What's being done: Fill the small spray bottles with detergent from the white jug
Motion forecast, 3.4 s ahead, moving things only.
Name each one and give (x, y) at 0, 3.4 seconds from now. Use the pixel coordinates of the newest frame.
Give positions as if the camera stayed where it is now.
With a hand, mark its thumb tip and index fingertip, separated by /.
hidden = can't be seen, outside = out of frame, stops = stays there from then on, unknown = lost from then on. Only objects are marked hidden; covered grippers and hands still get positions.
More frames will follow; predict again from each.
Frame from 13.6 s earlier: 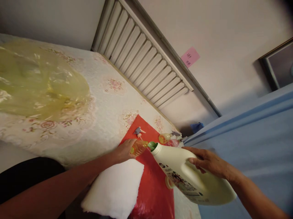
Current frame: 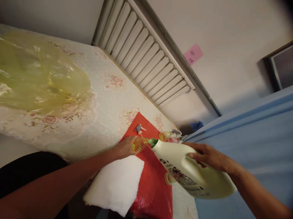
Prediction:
white detergent jug: (192, 170) (180, 177)
right hand: (188, 154)/(180, 145) (189, 165)/(181, 154)

